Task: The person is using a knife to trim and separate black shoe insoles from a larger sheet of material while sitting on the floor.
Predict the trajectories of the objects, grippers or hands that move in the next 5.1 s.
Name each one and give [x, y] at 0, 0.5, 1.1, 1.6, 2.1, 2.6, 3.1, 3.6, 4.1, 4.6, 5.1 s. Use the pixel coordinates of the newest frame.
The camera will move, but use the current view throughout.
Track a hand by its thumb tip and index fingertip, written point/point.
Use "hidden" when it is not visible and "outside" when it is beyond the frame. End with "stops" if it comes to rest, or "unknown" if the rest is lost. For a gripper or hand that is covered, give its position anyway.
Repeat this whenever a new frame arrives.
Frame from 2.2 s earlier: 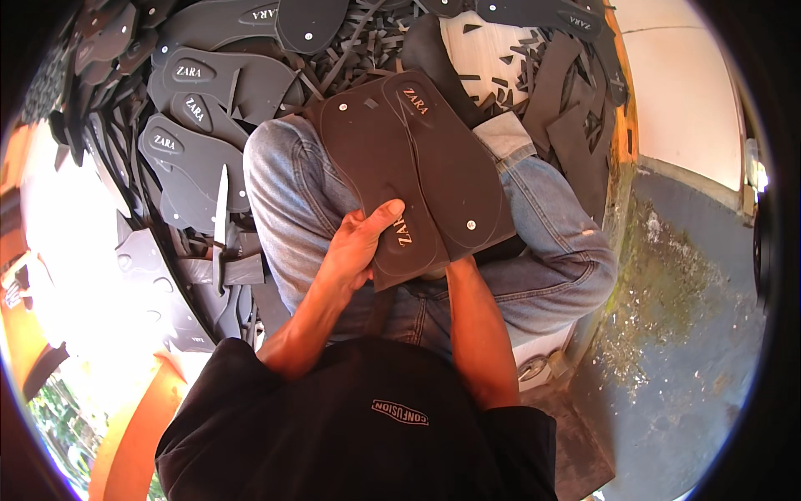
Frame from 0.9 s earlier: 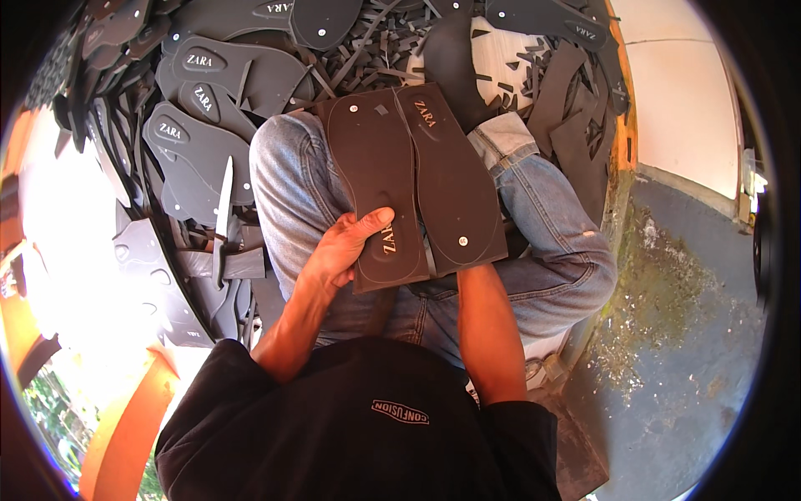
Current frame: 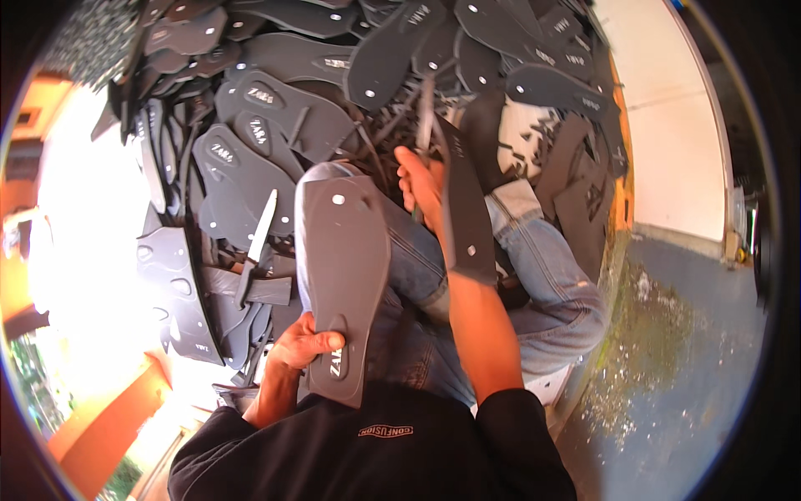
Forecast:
black ZARA insole with a small square patch: [344, 282] [397, 319] [415, 340] [443, 266] [466, 236] [429, 257] [429, 256] [412, 263] [411, 268] [400, 328] [409, 339]
knife with a worn gray-brown handle: [424, 138] [497, 258] [470, 287] [604, 237] [526, 314] [494, 284] [483, 344] [468, 323] [486, 267] [476, 324] [461, 317]
left hand: [339, 337]/[352, 329] [395, 247]/[400, 249] [438, 283]/[437, 284] [426, 272]/[436, 267] [488, 268]/[490, 256] [442, 302]/[449, 293] [435, 299]/[445, 293] [419, 314]/[427, 305] [408, 299]/[419, 290] [398, 234]/[401, 248] [427, 260]/[428, 270]
right hand: [400, 155]/[397, 174] [446, 292]/[454, 311] [454, 284]/[469, 285] [549, 239]/[541, 248] [515, 309]/[517, 332] [484, 295]/[487, 305] [477, 355]/[482, 367] [469, 338]/[473, 339] [452, 303]/[454, 311] [449, 341]/[457, 354] [452, 321]/[462, 335]

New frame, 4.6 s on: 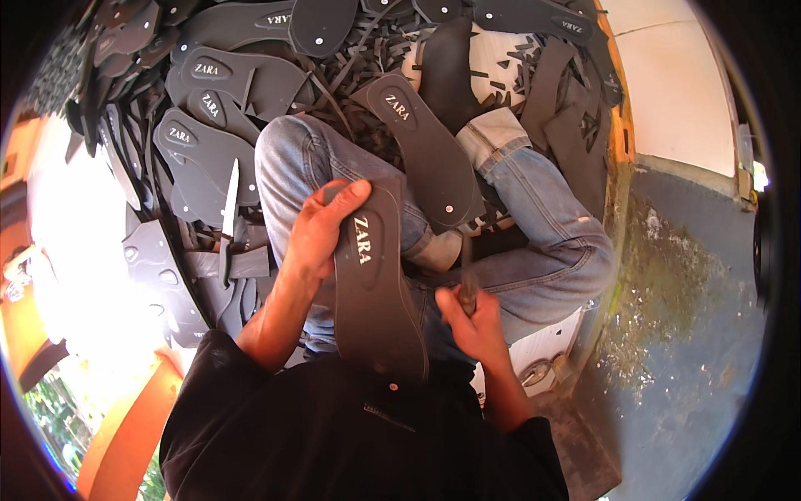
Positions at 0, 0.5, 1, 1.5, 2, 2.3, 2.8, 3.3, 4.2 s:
black ZARA insole with a small square patch: [376, 286] [386, 298] [395, 301] [397, 303] [400, 300] [403, 301] [401, 302] [403, 301] [409, 298]
knife with a worn gray-brown handle: [467, 273] [450, 266] [473, 167] [495, 178] [468, 181] [454, 190] [482, 190] [464, 178] [511, 171]
left hand: [358, 180]/[366, 196] [392, 204]/[398, 216] [422, 223]/[426, 224] [418, 213]/[427, 217] [417, 227]/[427, 221] [417, 236]/[423, 220] [415, 232]/[424, 223] [423, 238]/[425, 222] [426, 229]/[436, 219]
right hand: [438, 295]/[450, 309] [440, 271]/[454, 286] [449, 201]/[453, 209] [450, 240]/[450, 240] [451, 249]/[451, 257] [450, 245]/[455, 249] [444, 254]/[446, 256] [452, 248]/[458, 257] [466, 195]/[458, 216]

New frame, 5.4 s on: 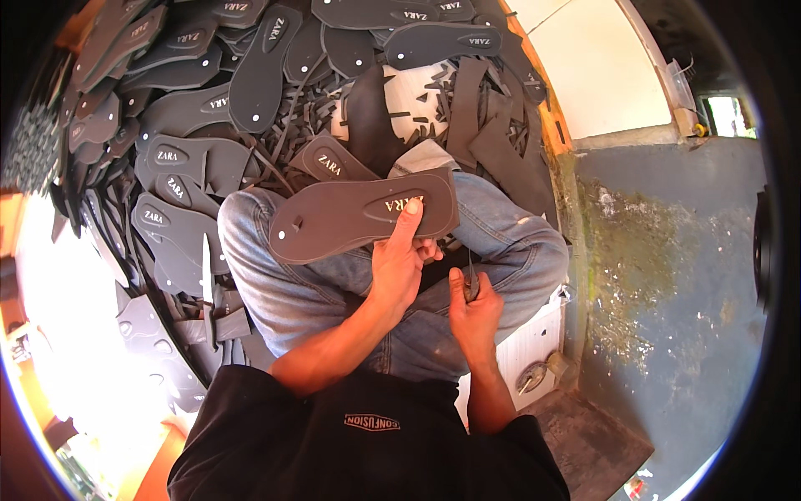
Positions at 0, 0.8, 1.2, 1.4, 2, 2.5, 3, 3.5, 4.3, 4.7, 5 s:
black ZARA insole with a small square patch: [363, 215] [359, 214] [356, 223] [361, 244] [356, 258] [350, 268] [353, 217] outside outside hidden hidden
black ZARA insole: [340, 167] [340, 167] [340, 167] [340, 167] [340, 167] [340, 167] [351, 183] [361, 197] [317, 343] [318, 349] [327, 346]
knife with a worn gray-brown handle: [471, 273] [452, 267] [446, 241] [455, 225] [458, 307] [431, 273] [481, 184] [427, 213] [414, 292] [406, 296] [370, 246]
left hand: [413, 202]/[425, 208] [407, 203]/[415, 205] [404, 222]/[413, 222] [407, 256]/[415, 255] [404, 280]/[409, 280] [401, 299]/[406, 293] [380, 304]/[389, 291] [328, 173]/[317, 161] [322, 247]/[314, 214] [331, 250]/[317, 252] [347, 252]/[331, 257]
right hand: [455, 271]/[465, 293] [444, 273]/[452, 291] [438, 257]/[447, 262] [442, 232]/[451, 238] [450, 323]/[457, 332] [432, 298]/[439, 303] [436, 242]/[444, 241] [413, 213]/[432, 214] [395, 299]/[418, 308] [390, 299]/[411, 308] [376, 265]/[392, 270]

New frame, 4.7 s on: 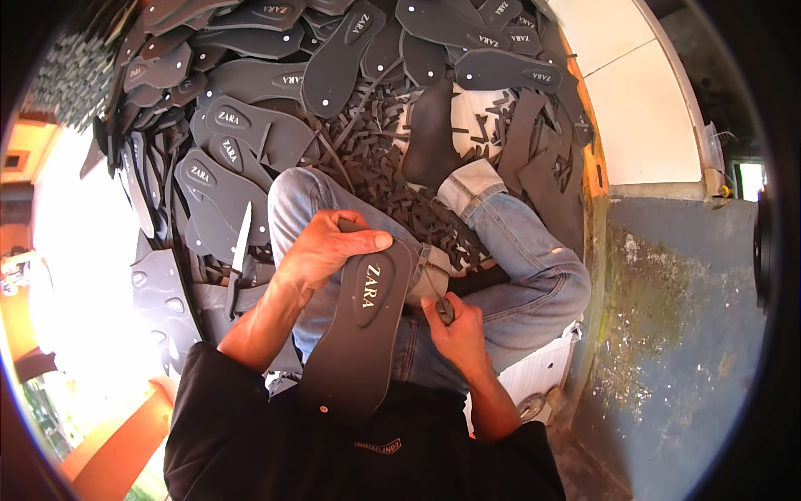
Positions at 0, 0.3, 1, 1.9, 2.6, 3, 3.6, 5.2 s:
black ZARA insole: [358, 332] [369, 330] [406, 208] [393, 237] [364, 307] [374, 324] [400, 317] [400, 254]
knife with a worn gray-brown handle: [441, 301] [419, 245] [529, 257] [457, 254] [449, 287] [444, 315] [501, 189] [495, 231]
left hand: [387, 240]/[372, 240] [404, 245]/[385, 248] [448, 240]/[449, 237] [435, 284]/[438, 280] [366, 214]/[376, 222] [389, 246]/[397, 253] [404, 220]/[416, 234] [436, 288]/[438, 284]
right hand: [426, 301]/[443, 314] [423, 264]/[434, 273] [476, 266]/[467, 276] [457, 279]/[462, 281] [428, 305]/[438, 317] [431, 311]/[442, 322] [457, 239]/[451, 250] [485, 239]/[487, 255]

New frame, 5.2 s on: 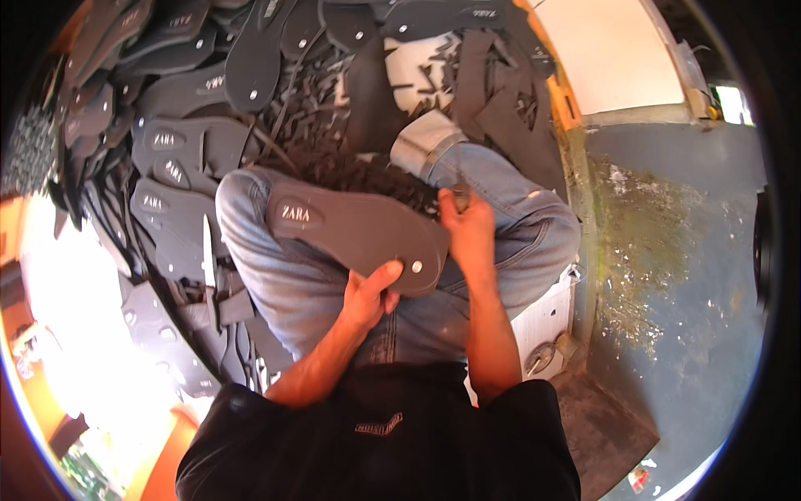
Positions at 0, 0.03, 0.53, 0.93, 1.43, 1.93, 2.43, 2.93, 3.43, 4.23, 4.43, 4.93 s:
black ZARA insole: [359, 232] [360, 229] [361, 232] [361, 236] [379, 109] outside stops
knife with a worn gray-brown handle: [458, 185] [464, 183] [460, 295] [429, 219] [511, 67] [452, 136] [413, 187] [443, 160] [458, 166] [442, 262] [457, 241] [421, 183]
knife with a shiny blade and black handle: [209, 268] [209, 268] [209, 268] [209, 268] [209, 268] [212, 266] [214, 258] [217, 271] [217, 248] [216, 249] [215, 255] [203, 287]
left hand: [400, 262]/[404, 256] [399, 262]/[403, 256] [397, 259]/[404, 258] [397, 272]/[402, 265] [387, 281]/[395, 270] [211, 284]/[201, 283] [228, 280]/[212, 276] [223, 270]/[212, 268] [228, 267]/[214, 264] [228, 269]/[212, 263] [227, 276]/[209, 269] [215, 287]/[207, 282]
right hand: [447, 196]/[454, 212] [449, 204]/[456, 219] [452, 303]/[459, 316] [430, 244]/[436, 239] [474, 97]/[473, 121] [433, 156]/[437, 159] [403, 198]/[416, 194] [428, 177]/[431, 178] [434, 189]/[436, 190] [412, 300]/[411, 297] [425, 276]/[425, 271] [413, 226]/[412, 211]

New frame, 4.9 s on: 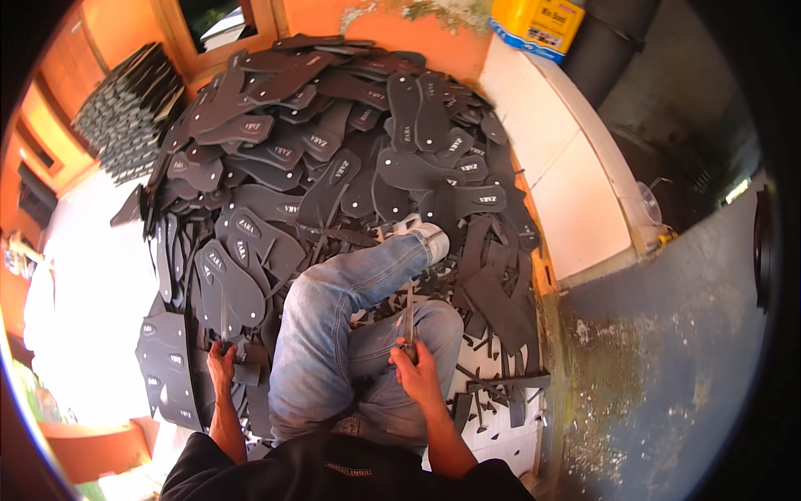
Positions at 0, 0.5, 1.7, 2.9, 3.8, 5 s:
knife with a worn gray-brown handle: [409, 323] [400, 296] [370, 305] [336, 312] [366, 297] [406, 302]
knife with a shiny blade and black handle: [227, 343] [240, 275] [275, 297] [352, 302] [296, 278] [253, 311]
left hand: [236, 348]/[230, 342] [242, 302]/[246, 301] [269, 314]/[266, 308] [290, 323]/[297, 327] [283, 305]/[283, 302] [239, 334]/[236, 334]
right hand: [396, 350]/[399, 342] [399, 328]/[395, 320] [364, 309]/[358, 320] [350, 311]/[350, 313] [363, 307]/[357, 318] [408, 319]/[406, 326]

